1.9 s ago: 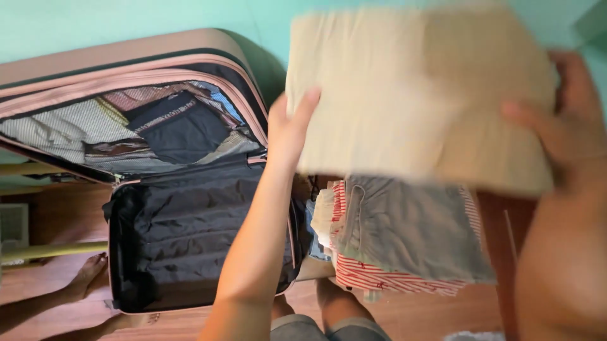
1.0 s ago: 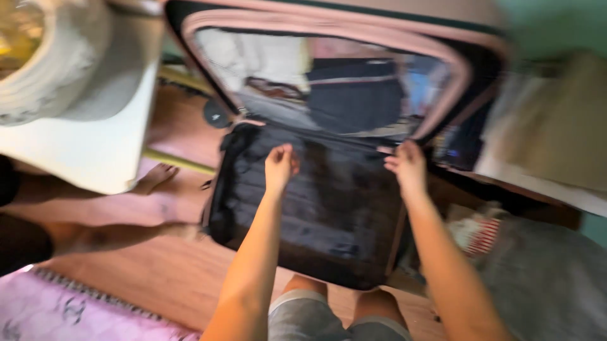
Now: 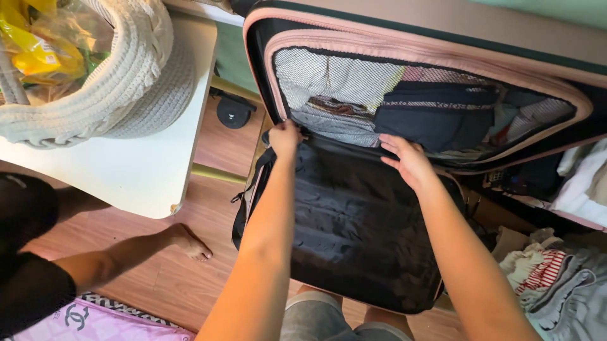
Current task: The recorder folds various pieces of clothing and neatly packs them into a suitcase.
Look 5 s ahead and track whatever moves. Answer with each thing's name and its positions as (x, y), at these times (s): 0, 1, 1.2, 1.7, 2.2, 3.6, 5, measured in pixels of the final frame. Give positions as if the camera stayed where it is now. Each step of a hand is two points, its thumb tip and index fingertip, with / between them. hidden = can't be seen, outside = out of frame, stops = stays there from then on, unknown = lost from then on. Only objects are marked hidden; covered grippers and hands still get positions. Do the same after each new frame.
pink-trimmed black suitcase: (365, 159) (342, 178) (334, 193) (333, 203) (319, 201) (325, 193) (332, 198)
stack of beige and dark underwear: (394, 167) (394, 167) (394, 167) (394, 167) (394, 167) (394, 167) (377, 177)
left hand: (289, 120)/(291, 125) (235, 227)/(227, 223) (227, 244)/(220, 242) (239, 249)/(230, 240) (273, 165)/(270, 164) (362, 124)/(378, 90) (357, 188)/(350, 172)
right hand: (394, 137)/(383, 136) (346, 324)/(345, 311) outside/(339, 339) (296, 211)/(295, 205) (280, 164)/(279, 160) (453, 135)/(452, 139) (381, 182)/(415, 166)

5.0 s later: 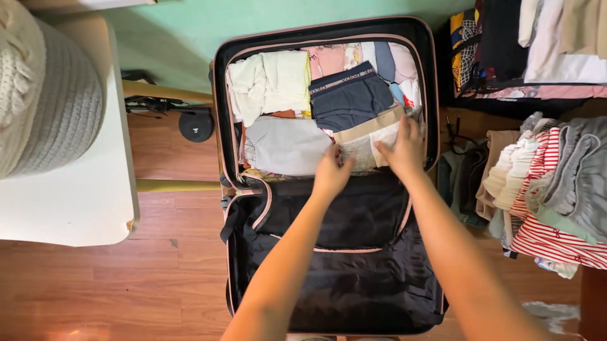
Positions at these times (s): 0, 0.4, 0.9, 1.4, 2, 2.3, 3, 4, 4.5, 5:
navy folded underwear: (349, 97) (349, 97) (349, 97) (362, 82) (412, 99) (411, 155) (472, 107) (443, 127) stops
stack of beige and dark underwear: (370, 139) (379, 135) (414, 143) (449, 146) (412, 153) (414, 207) (459, 159) (448, 167) stops
light gray folded garment stack: (286, 145) (286, 145) (286, 145) (286, 145) (286, 145) (286, 145) (286, 145) (267, 141) (259, 134) (264, 146)
left hand: (354, 158)/(341, 146) (384, 157)/(361, 149) (381, 153)/(383, 139) (337, 105)/(344, 79) (363, 138)/(374, 100) (403, 205)/(409, 178) (458, 119)/(433, 104) (264, 160)/(248, 133) (285, 146)/(261, 133) (288, 192)/(269, 139)
right hand: (377, 145)/(404, 116) (395, 141)/(405, 125) (417, 147)/(421, 136) (451, 158)/(451, 145) (419, 152)/(423, 138) (428, 146)/(408, 135) (381, 185)/(393, 166) (300, 153)/(309, 129) (287, 152)/(295, 145) (271, 157)/(271, 144)

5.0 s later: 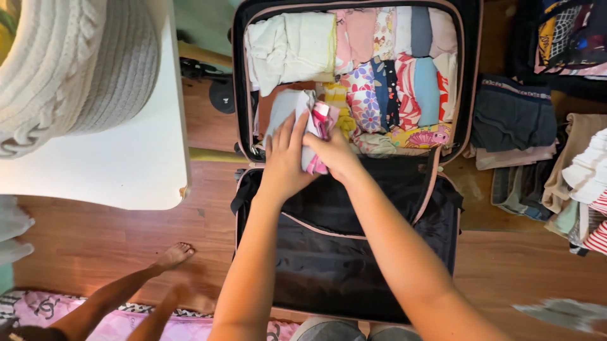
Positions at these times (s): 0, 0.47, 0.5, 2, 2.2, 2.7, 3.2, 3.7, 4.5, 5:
light gray folded garment stack: (302, 123) (498, 128) (518, 125) (493, 119) stops
rust brown folded garment: (277, 98) (277, 98) (277, 98) (290, 105) (346, 108) (597, 134) (549, 135) (547, 141) stops
black ghost-print garment: hidden hidden hidden hidden (302, 114) (302, 114) (298, 114) (298, 107) (548, 113) (536, 123)
left hand: (322, 174)/(307, 116) (447, 136)/(428, 101) (465, 132)/(444, 96) (307, 119)/(296, 100) (341, 126)/(340, 118) (461, 130)/(500, 120) (311, 109)/(296, 95) (283, 109)/(277, 105) (514, 169)/(537, 136) (312, 133)/(310, 122)
right hand: (305, 137)/(305, 122) (541, 147)/(553, 104) (571, 143)/(586, 95) (388, 142)/(385, 129) (397, 133)/(359, 145) (558, 137)/(548, 115) (530, 146)/(524, 135) (519, 172)/(548, 161) (530, 138)/(565, 114) (478, 137)/(494, 110)

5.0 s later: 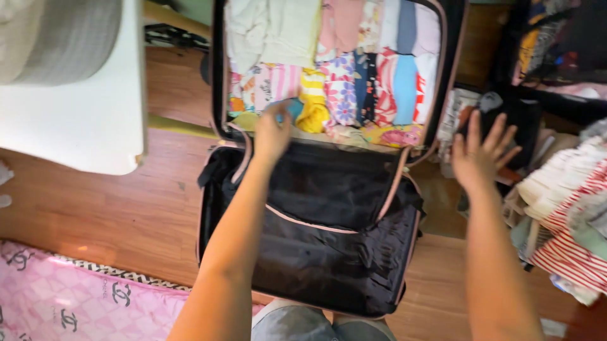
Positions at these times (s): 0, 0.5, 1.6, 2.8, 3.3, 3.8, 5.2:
folded white cloths with yellow edge: (273, 33) (285, 29) (328, 181) (481, 83) (502, 90) (485, 87) (485, 87)
white shirt with red print: (426, 89) (426, 89) (426, 89) (426, 89) (426, 89) (417, 73) (407, 154)
left hand: (286, 113)/(286, 102) (302, 61)/(302, 10) (304, 137)/(317, 124) (455, 128)/(486, 107) (438, 134)/(442, 98) (325, 126)/(320, 107) (393, 158)/(393, 134)
right hand: (455, 137)/(474, 112) (348, 141)/(360, 116) (346, 172)/(341, 147) (481, 107)/(493, 88) (471, 129)/(479, 110) (395, 106)/(412, 82) (429, 159)/(445, 133)

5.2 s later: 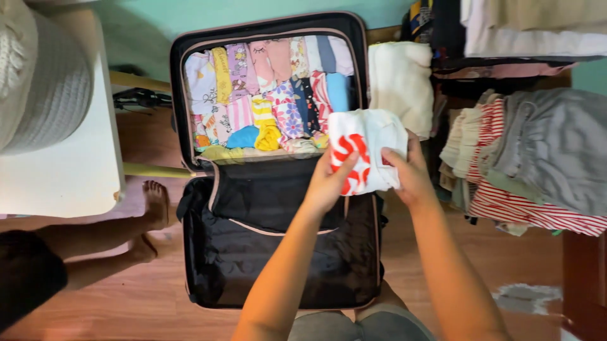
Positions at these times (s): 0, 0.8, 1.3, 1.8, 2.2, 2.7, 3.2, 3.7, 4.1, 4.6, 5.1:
white shirt with red print: (367, 152) (506, 81) outside outside stops
light blue printed shirt: (338, 92) (338, 92) (338, 92) (339, 100) (337, 88) (371, 93) (515, 41) outside outside stops
red and white wide-striped garment: (321, 99) (321, 99) (321, 99) (321, 99) (321, 99) (321, 99) (321, 99) (321, 99) (321, 99) (336, 80) (328, 110)
left hand: (355, 156)/(351, 138) (454, 82)/(453, 76) outside (351, 122)/(332, 118) (337, 105)/(325, 102) (356, 102)/(340, 79) (492, 30)/outside outside (344, 44)/(339, 50) (338, 97)/(329, 104) (309, 108)/(311, 103)
right hand: (385, 151)/(394, 128) (594, 84)/outside outside (380, 135)/(375, 130) (395, 120)/(387, 116) (386, 89)/(407, 58) outside outside (562, 30)/(570, 23) (398, 119)/(394, 115) (340, 122)/(334, 114)

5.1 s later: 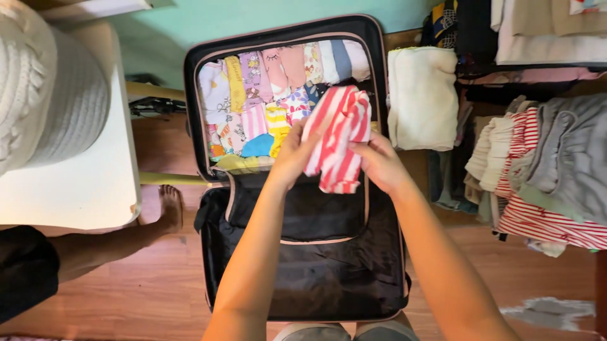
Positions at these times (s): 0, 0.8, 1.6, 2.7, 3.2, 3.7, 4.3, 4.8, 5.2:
red and white wide-striped garment: (339, 137) (362, 147) (408, 104) (407, 193) (596, 195) (600, 185) (573, 172) stops
dark rainbow and dot print garment: (321, 92) (321, 92) (321, 92) (321, 92) (321, 92) (321, 92) (328, 94) (356, 162) (400, 180)
left hand: (319, 129)/(321, 123) (329, 122)/(327, 103) (421, 77)/(419, 32) (431, 221)/(441, 196) (565, 139)/(555, 128) (394, 141)/(389, 133) (330, 110)/(325, 111) (339, 175)/(330, 166) (392, 182)/(372, 161)
right hand: (350, 143)/(344, 134) (409, 164)/(400, 144) (410, 158)/(406, 152) (437, 168)/(410, 140) outside (537, 172)/(553, 162) (365, 185)/(361, 178) (374, 144)/(349, 139) (434, 152)/(379, 142)

